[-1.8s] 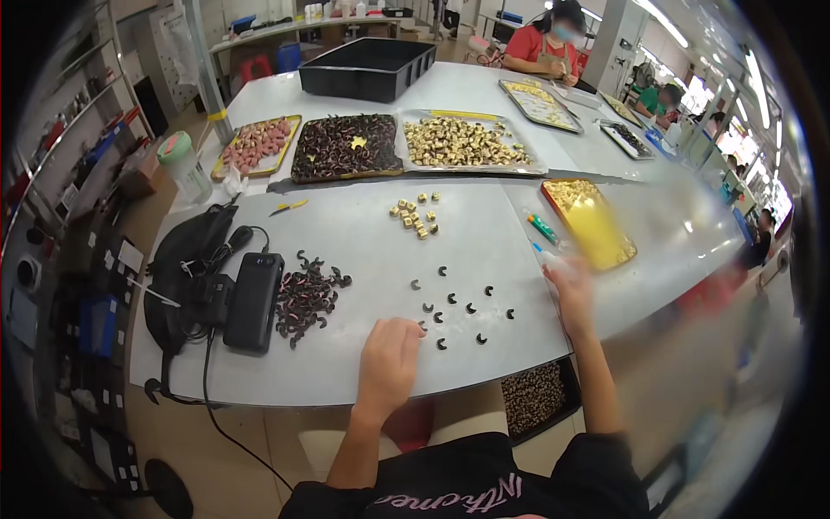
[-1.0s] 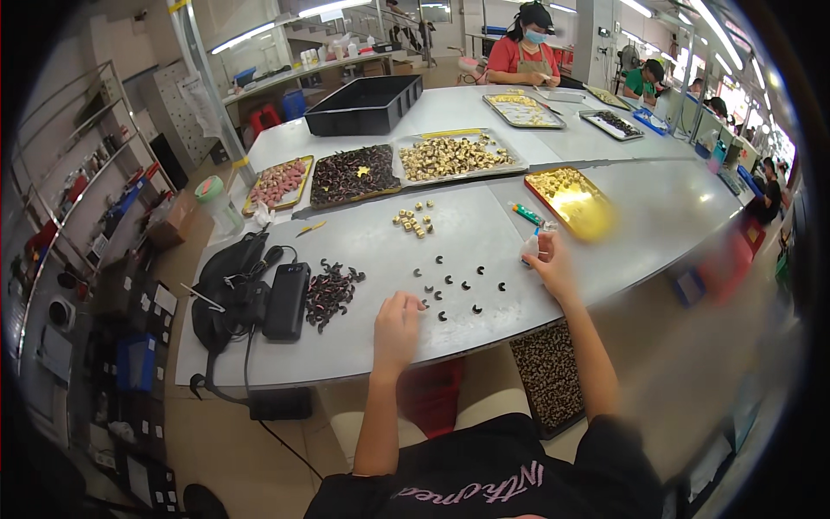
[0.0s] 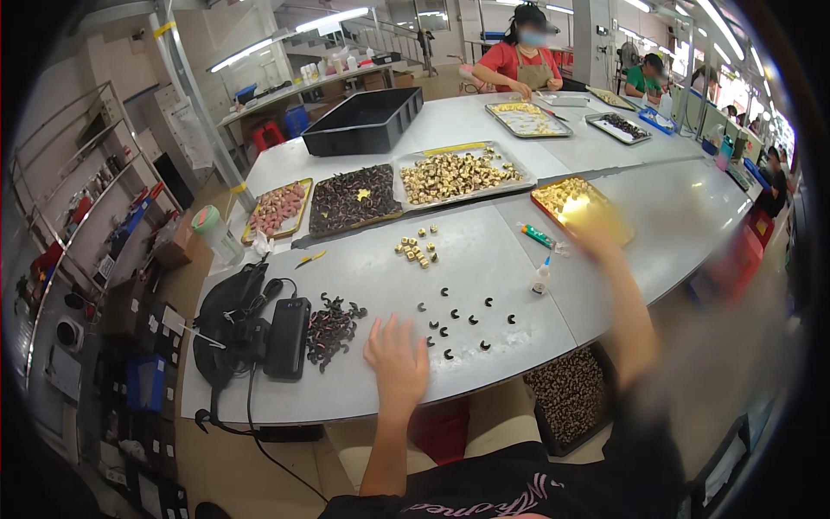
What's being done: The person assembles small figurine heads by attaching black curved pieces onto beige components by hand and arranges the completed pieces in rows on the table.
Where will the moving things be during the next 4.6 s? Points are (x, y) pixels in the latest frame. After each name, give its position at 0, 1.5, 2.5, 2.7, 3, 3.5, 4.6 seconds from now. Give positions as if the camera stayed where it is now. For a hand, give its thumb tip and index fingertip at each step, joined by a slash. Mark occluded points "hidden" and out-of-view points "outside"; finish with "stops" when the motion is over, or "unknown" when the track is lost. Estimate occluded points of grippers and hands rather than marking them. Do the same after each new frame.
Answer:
black curved piece: (426, 343) (426, 343) (426, 343) (426, 343) (426, 341) (435, 348) (457, 361)
beige figurine head: hidden hidden hidden hidden (583, 258) (544, 322) (470, 361)
left hand: (422, 343)/(409, 325) (414, 351)/(407, 335) (417, 349)/(406, 326) (425, 354)/(415, 328) (427, 351)/(421, 327) (443, 361)/(415, 330) (462, 371)/(439, 346)
right hand: (568, 229)/(587, 205) (553, 206)/(560, 201) (555, 271)/(561, 267) (560, 266)/(567, 261) (580, 261)/(583, 247) (544, 324)/(545, 311) (469, 366)/(470, 358)

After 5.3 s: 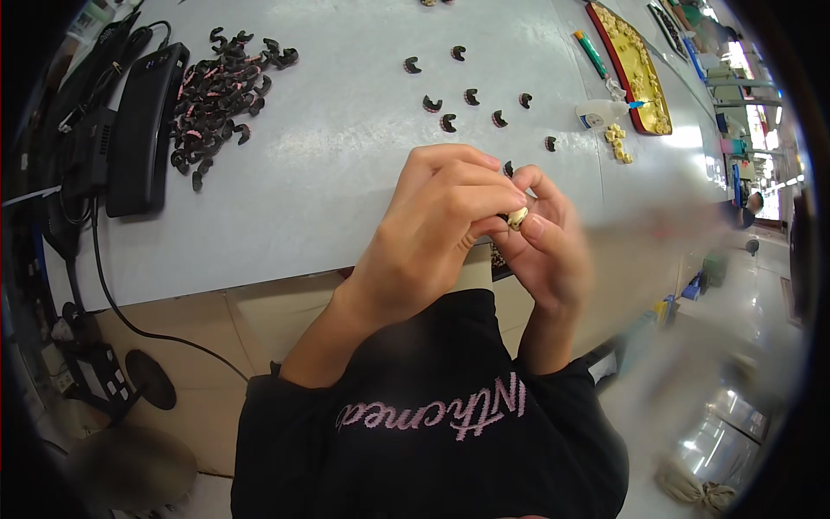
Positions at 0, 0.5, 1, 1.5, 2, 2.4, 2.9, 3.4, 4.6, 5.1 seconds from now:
black curved piece: (506, 218) hidden hidden hidden hidden hidden (591, 148) stops
black curved piece: (508, 169) (508, 169) (508, 169) (508, 169) (508, 169) (508, 169) (508, 169) (466, 173) (502, 228) hidden
beige figurine head: (517, 218) (605, 172) (591, 154) stops
beige figurine head: hidden hidden hidden hidden hidden hidden hidden (607, 124) (519, 230) (584, 206)
left hand: (504, 216)/(511, 198) (448, 186)/(457, 154) (441, 179)/(451, 142) (433, 167)/(439, 137) (339, 271)/(332, 176) (433, 255)/(382, 191) (428, 181)/(438, 154) (435, 184)/(438, 158) (498, 238)/(489, 234) (521, 212)/(528, 179)
right hand: (526, 222)/(512, 184) (600, 174)/(601, 154) (582, 160)/(588, 140) (582, 157)/(590, 138) (592, 161)/(597, 144) (592, 156)/(596, 143) (597, 156)/(608, 138) (605, 132)/(614, 129) (517, 228)/(511, 205) (579, 212)/(575, 179)

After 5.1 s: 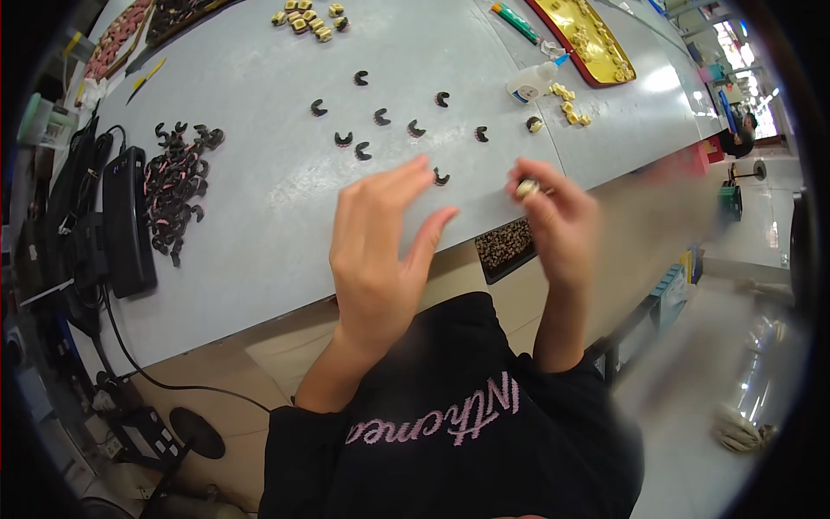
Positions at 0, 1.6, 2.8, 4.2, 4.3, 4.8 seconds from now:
black curved piece: (440, 176) (439, 181) (482, 231) hidden hidden hidden
beige figurine head: (527, 189) (576, 129) stops
beige figurine head: hidden (581, 115) (499, 224) (598, 145) (598, 126) (593, 122)
left hand: (453, 218)/(437, 186) (441, 194)/(433, 171) (483, 246)/(443, 249) (470, 163)/(475, 131) (472, 157)/(476, 127) (476, 148)/(478, 122)
right hand: (526, 196)/(518, 162) (585, 124)/(585, 105) (498, 231)/(498, 209) (598, 143)/(591, 128) (597, 127)/(595, 116) (569, 108)/(578, 98)

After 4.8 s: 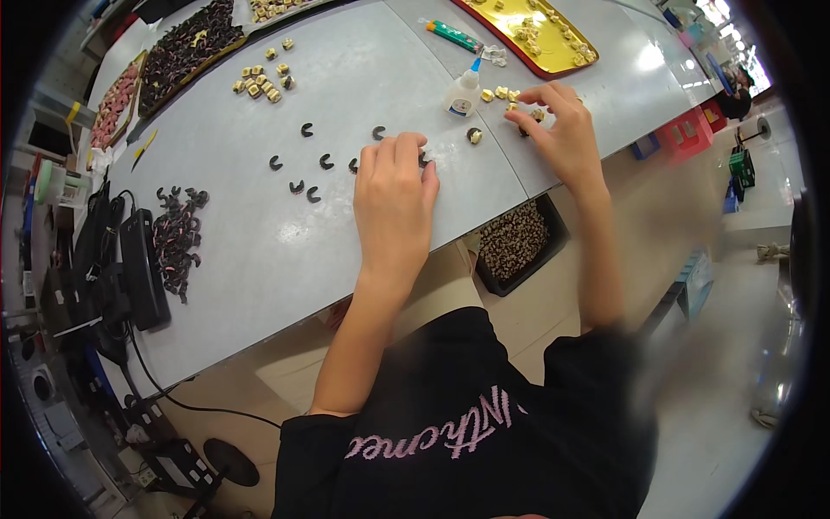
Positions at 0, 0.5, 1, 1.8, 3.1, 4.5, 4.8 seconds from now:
black curved piece: (424, 160) (431, 209) (434, 218) (484, 172) (476, 160) stops
black curved piece: (313, 195) (313, 195) (313, 195) hidden (347, 227) (470, 181) hidden
beige figurine head: (514, 104) (466, 192) (444, 213) (490, 175) (480, 158) stops
beige figurine head: hidden hidden hidden hidden (511, 111) (480, 181) (520, 126)
left hand: (425, 170)/(420, 146) (439, 225)/(395, 183) (441, 232)/(396, 195) (335, 206)/(326, 185) (355, 233)/(334, 222) (319, 203)/(278, 183) (311, 197)/(283, 174)
right hand: (520, 108)/(528, 96) (474, 207)/(475, 185) (453, 224)/(454, 204) (485, 181)/(477, 160) (519, 121)/(511, 99) (471, 188)/(459, 163) (519, 133)/(513, 111)

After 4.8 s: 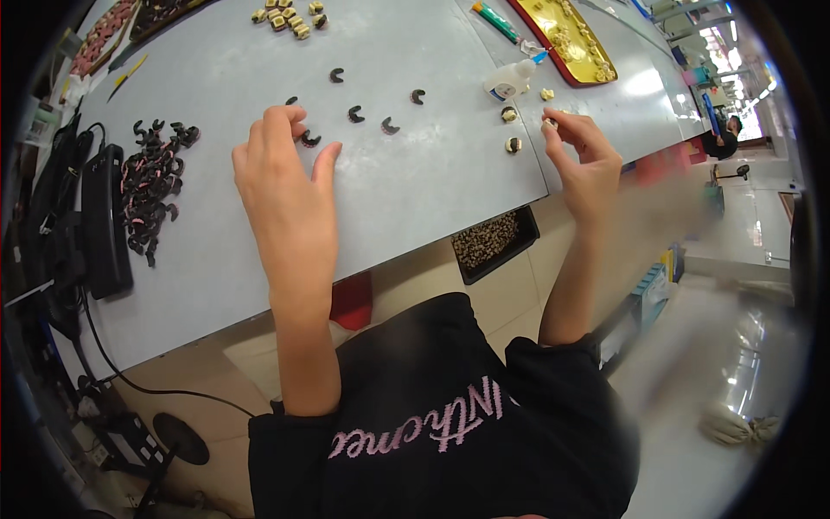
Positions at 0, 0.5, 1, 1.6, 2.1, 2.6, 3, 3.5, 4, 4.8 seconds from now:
black curved piece: (310, 140) (319, 139) (340, 168) (351, 177) (370, 193) (373, 200) (384, 208) (396, 222) (463, 172) (529, 127)
beige figurine head: hidden hidden (544, 78) (543, 74) (505, 139) (415, 195) (398, 204) (407, 217) (549, 138) (532, 125)
left hand: (327, 152)/(302, 120) (329, 145)/(305, 129) (352, 175)/(323, 164) (364, 185)/(338, 173) (384, 206)/(351, 196) (388, 218)/(344, 197) (397, 227)/(350, 210) (399, 225)/(376, 224) (358, 138)/(361, 109) (359, 135)/(360, 115)
right hand: (549, 130)/(547, 108) (541, 92)/(541, 75) (544, 81)/(540, 70) (543, 79)/(540, 68) (502, 147)/(504, 125) (403, 212)/(414, 188) (395, 220)/(408, 194) (425, 221)/(406, 184) (544, 145)/(547, 122) (546, 97)/(542, 82)

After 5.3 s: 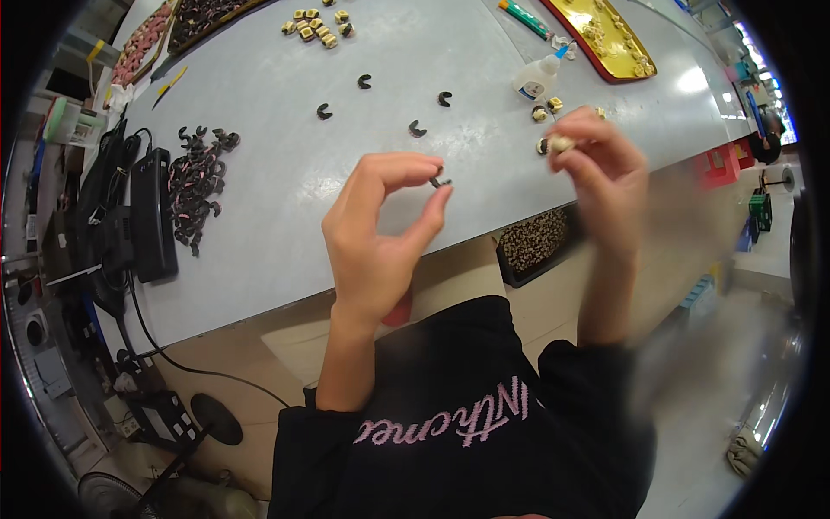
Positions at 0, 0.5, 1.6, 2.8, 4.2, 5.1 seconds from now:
black curved piece: (440, 178) (453, 209) (575, 144) (550, 144) stops
black curved piece: (416, 128) (416, 128) (416, 128) (415, 129) (435, 199) hidden
beige figurine head: (559, 145) (478, 200) (572, 149) (553, 141) stops
beige figurine head: hidden hidden hidden (579, 111) (451, 196) hidden
left hand: (438, 191)/(425, 170) (455, 223)/(424, 198) (420, 147)/(410, 112) (420, 141)/(415, 111) (437, 204)/(352, 129) (436, 214)/(422, 180)
right hand: (569, 153)/(566, 121) (487, 202)/(473, 175) (567, 154)/(562, 132) (591, 121)/(580, 103) (467, 201)/(462, 177) (618, 112)/(612, 99)

